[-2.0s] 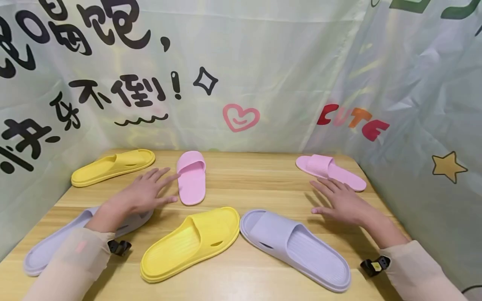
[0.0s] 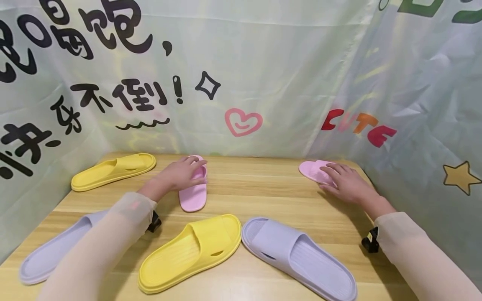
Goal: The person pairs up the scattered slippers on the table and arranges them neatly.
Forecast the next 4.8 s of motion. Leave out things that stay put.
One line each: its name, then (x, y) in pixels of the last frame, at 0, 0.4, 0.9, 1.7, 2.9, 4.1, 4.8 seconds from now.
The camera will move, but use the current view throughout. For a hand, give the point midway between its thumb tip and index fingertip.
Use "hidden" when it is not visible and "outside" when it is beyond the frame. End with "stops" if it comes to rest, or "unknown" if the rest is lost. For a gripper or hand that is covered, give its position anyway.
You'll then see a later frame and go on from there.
pink slipper: (193, 184) (193, 184) (193, 184) (194, 184) (201, 181) (217, 178) (229, 176)
pink slipper: (332, 177) (332, 177) (332, 177) (330, 178) (327, 185) (324, 184) (323, 186)
left hand: (210, 171) (212, 172) (210, 170) (213, 172) (221, 169) (239, 166) (253, 163)
right hand: (327, 179) (327, 179) (327, 176) (326, 177) (320, 180) (317, 180) (314, 178)

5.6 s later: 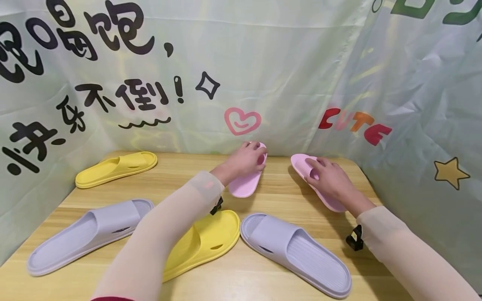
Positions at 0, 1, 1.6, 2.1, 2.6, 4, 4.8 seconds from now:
pink slipper: (249, 170) (266, 171) (271, 181) (276, 183) (277, 186) (281, 192) (281, 191)
pink slipper: (318, 181) (312, 178) (311, 182) (312, 187) (309, 188) (312, 193) (312, 194)
left hand: (271, 159) (286, 158) (293, 168) (297, 171) (297, 173) (299, 180) (287, 174)
right hand: (312, 169) (305, 164) (306, 167) (306, 170) (305, 172) (311, 179) (309, 180)

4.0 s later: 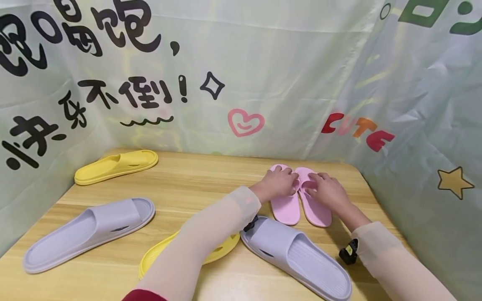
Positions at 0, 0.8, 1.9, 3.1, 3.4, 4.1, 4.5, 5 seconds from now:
left hand: (301, 183) (289, 177) (266, 181) (237, 190) (226, 196) (202, 202) (192, 203) (179, 207)
right hand: (313, 183) (311, 184) (300, 193) (288, 229) (285, 239) (283, 253) (281, 256) (280, 257)

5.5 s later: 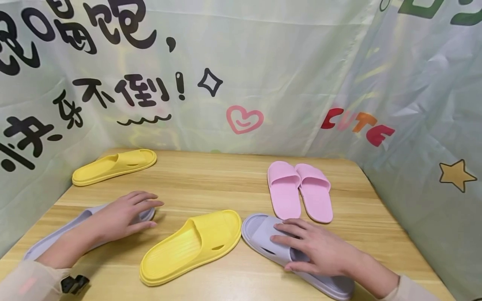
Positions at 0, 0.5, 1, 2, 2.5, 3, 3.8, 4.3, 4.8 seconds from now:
lavender slipper: (89, 231) (89, 231) (89, 231) (89, 231) (90, 234) (93, 232) (106, 221) (114, 216) (124, 212)
lavender slipper: (297, 254) (297, 254) (297, 254) (297, 254) (298, 257) (301, 254) (300, 241) (297, 233) (294, 225)
left hand: (162, 214) (150, 223) (136, 228) (116, 229) (116, 229) (118, 225) (132, 213) (140, 206) (149, 202)
right hand: (283, 256) (284, 256) (284, 256) (285, 257) (287, 256) (290, 253) (289, 240) (285, 228) (282, 219)

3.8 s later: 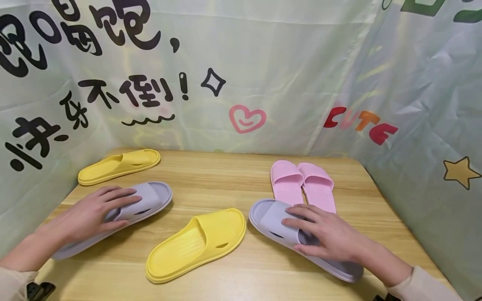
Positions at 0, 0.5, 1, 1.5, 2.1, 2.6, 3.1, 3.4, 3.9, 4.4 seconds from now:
lavender slipper: (113, 218) (121, 214) (131, 210) (139, 206) (154, 201) (170, 195) (181, 190) (189, 185) (198, 180) (208, 176)
lavender slipper: (304, 239) (301, 231) (297, 224) (292, 218) (283, 212) (275, 204) (272, 197) (267, 193) (263, 188) (257, 185)
left hand: (137, 211) (145, 205) (154, 201) (161, 195) (176, 188) (190, 182) (200, 174) (208, 169) (217, 164) (226, 160)
right hand: (293, 238) (289, 227) (286, 217) (280, 207) (271, 197) (265, 187) (263, 178) (258, 174) (255, 169) (250, 166)

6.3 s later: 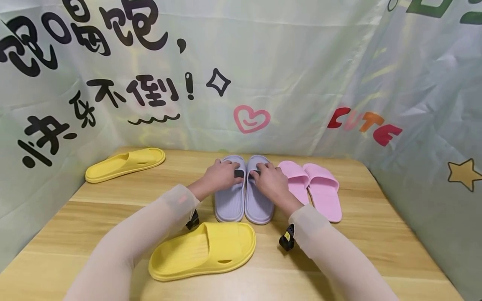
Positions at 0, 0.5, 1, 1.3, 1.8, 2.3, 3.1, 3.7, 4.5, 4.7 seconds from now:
left hand: (245, 173) (243, 173) (238, 173) (235, 175) (222, 176) (202, 173) (173, 165) (155, 162) (143, 154) (142, 154)
right hand: (258, 169) (258, 172) (259, 172) (259, 174) (255, 177) (243, 189) (233, 205) (218, 222) (204, 241) (203, 240)

